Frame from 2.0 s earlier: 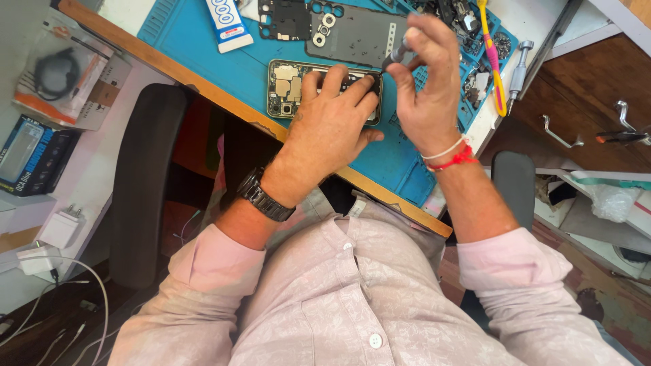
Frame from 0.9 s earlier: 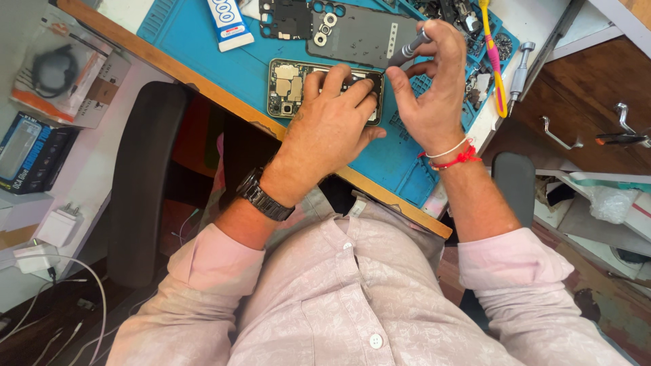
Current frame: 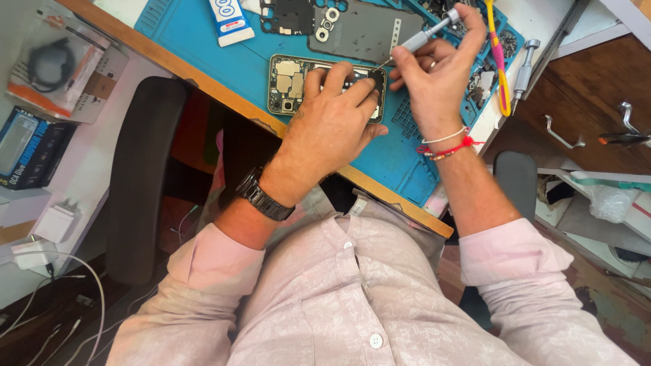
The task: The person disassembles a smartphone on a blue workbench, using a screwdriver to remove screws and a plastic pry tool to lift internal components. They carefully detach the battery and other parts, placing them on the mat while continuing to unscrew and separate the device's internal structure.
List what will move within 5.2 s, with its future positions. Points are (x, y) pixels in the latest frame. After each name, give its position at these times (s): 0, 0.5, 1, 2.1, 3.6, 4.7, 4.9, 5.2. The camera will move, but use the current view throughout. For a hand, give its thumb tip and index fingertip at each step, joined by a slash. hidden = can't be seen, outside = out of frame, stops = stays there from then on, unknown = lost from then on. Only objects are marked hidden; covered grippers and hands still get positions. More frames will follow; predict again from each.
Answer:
silver precision screwdriver: (419, 39) (415, 40) (417, 40) (398, 51) (399, 45) (420, 14) (426, 16) (437, 19)
left hand: (382, 135)/(374, 98) (381, 134)/(373, 99) (382, 135)/(373, 100) (382, 136)/(369, 104) (382, 137)/(370, 105) (384, 132)/(372, 104) (382, 130)/(373, 102) (381, 127)/(368, 113)
right hand: (401, 52)/(458, 13) (395, 51)/(449, 13) (396, 51)/(451, 14) (387, 58)/(406, 31) (389, 58)/(415, 28) (403, 37)/outside (408, 38)/outside (414, 38)/outside

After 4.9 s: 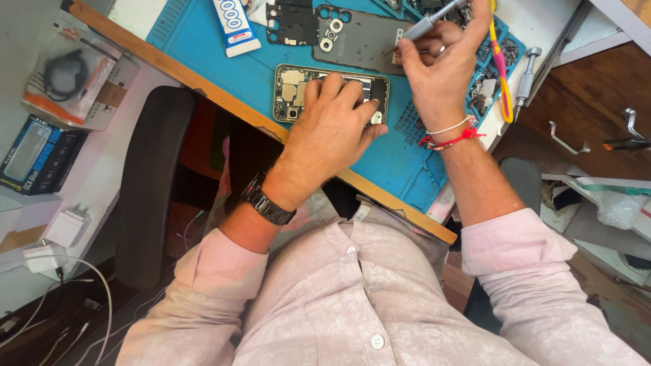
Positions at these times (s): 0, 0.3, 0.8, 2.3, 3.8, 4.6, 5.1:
silver precision screwdriver: (424, 24) (435, 27) (448, 36) (428, 78) (418, 80) outside outside
left hand: (383, 134)/(374, 108) (383, 132)/(369, 118) (385, 136)/(371, 124) (386, 140)/(370, 126) (389, 141)/(378, 125) (396, 138)/(381, 124) (397, 137)/(380, 123)
right hand: (408, 45)/(469, 1) (414, 45)/(476, 4) (426, 48)/(489, 10) (404, 96)/(462, 57) (403, 96)/(435, 63) outside outside

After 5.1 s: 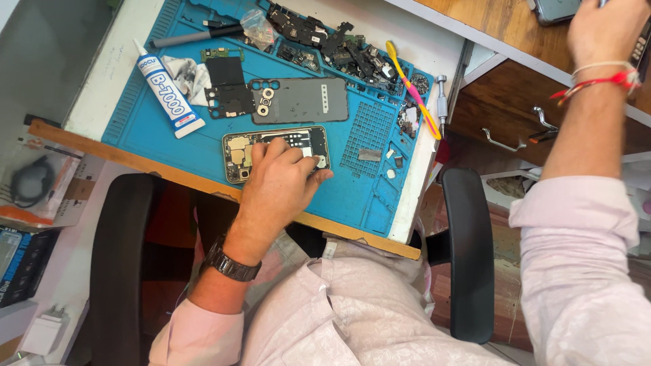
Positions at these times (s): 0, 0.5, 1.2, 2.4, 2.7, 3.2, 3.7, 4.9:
silver precision screwdriver: (602, 3) (593, 14) hidden (614, 21) (420, 64) (330, 87) (344, 126) (342, 125)
left hand: (330, 177)/(313, 169) (330, 179)/(314, 170) (331, 179)/(314, 171) (324, 175)/(309, 172) (319, 168)/(309, 169) (314, 173)/(305, 170) (304, 178)/(304, 171) (302, 178)/(300, 176)
right hand: (595, 0)/outside (591, 5)/(594, 6) (606, 5)/(611, 17) (595, 9)/(604, 9) (406, 87)/(412, 61) (324, 99)/(348, 58) (332, 137)/(360, 93) (328, 134)/(357, 98)

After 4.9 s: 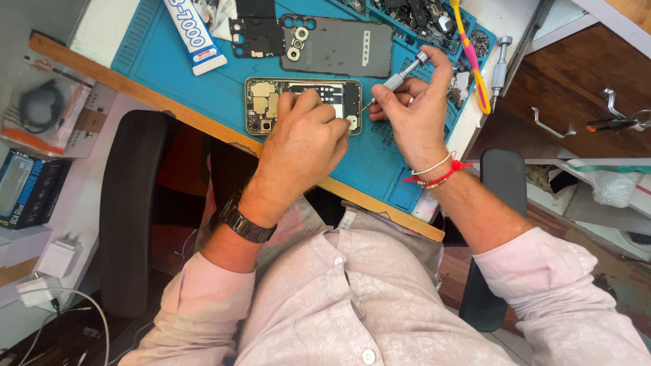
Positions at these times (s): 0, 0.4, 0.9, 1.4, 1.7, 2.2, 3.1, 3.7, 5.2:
silver precision screwdriver: (397, 80) (395, 80) (396, 80) (397, 84) (390, 90) (388, 97) (379, 99) (380, 95) (375, 94)
left hand: (345, 136)/(342, 132) (349, 134)/(353, 119) (343, 140)/(347, 136) (355, 137)/(350, 130) (354, 195)/(345, 191) (318, 230)/(321, 226) (296, 213)/(304, 208) (318, 55)/(319, 54) (348, 121)/(346, 116)
right hand: (378, 88)/(421, 49) (376, 88)/(420, 50) (374, 87)/(421, 51) (373, 97)/(428, 56) (370, 105)/(420, 66) (371, 114)/(413, 76) (374, 108)/(388, 82) (377, 108)/(392, 77) (371, 113)/(385, 73)

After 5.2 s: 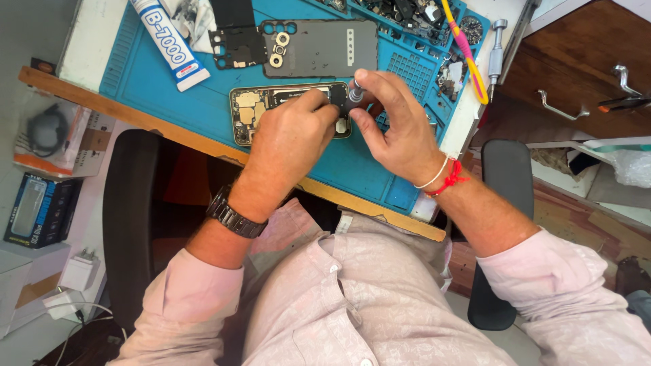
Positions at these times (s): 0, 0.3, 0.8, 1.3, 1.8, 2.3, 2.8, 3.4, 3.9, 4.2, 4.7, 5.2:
silver precision screwdriver: (355, 95) (365, 84) (371, 80) (364, 83) (350, 96) (341, 104) (343, 105) (340, 103) (339, 102) (341, 103) (373, 95) (369, 113)
left hand: (333, 123)/(329, 119) (328, 125)/(325, 114) (316, 131)/(324, 115) (320, 130)/(320, 126) (320, 131)/(319, 126) (319, 127)/(315, 123) (300, 79)/(297, 77) (306, 62)/(308, 59) (325, 138)/(320, 137) (319, 146)/(322, 140) (321, 137)/(322, 130) (322, 131)/(314, 127)
right hand: (355, 114)/(362, 73) (354, 108)/(387, 57) (356, 102)/(403, 49) (350, 106)/(394, 55) (343, 115)/(364, 73) (343, 112)/(349, 87) (343, 115)/(348, 88) (344, 113)/(347, 83) (345, 112)/(348, 81) (343, 118)/(348, 83) (358, 118)/(401, 65) (357, 134)/(397, 84)

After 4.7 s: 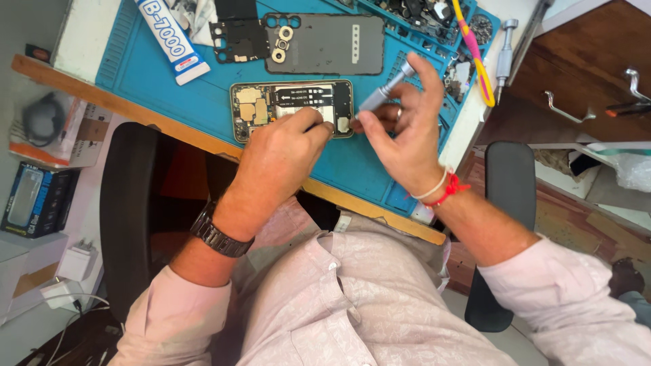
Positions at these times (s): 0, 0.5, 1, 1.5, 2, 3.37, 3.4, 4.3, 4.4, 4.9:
silver precision screwdriver: (380, 96) (375, 114) (377, 114) (356, 130) (356, 129) (348, 135) (347, 135) (409, 112) (400, 114) (398, 113)
left hand: (325, 139)/(326, 131) (326, 132)/(318, 127) (323, 133)/(316, 129) (322, 137)/(317, 129) (322, 137)/(317, 128) (314, 73)/(314, 65) (314, 70)/(313, 62) (345, 142)/(351, 150) (344, 141)/(352, 148) (346, 136)/(355, 147)
right hand: (364, 118)/(412, 66) (363, 135)/(406, 85) (365, 134)/(406, 84) (357, 140)/(361, 118) (359, 138)/(361, 116) (351, 150)/(347, 131) (353, 149)/(347, 132) (383, 134)/(451, 82) (381, 135)/(446, 81) (380, 134)/(443, 82)

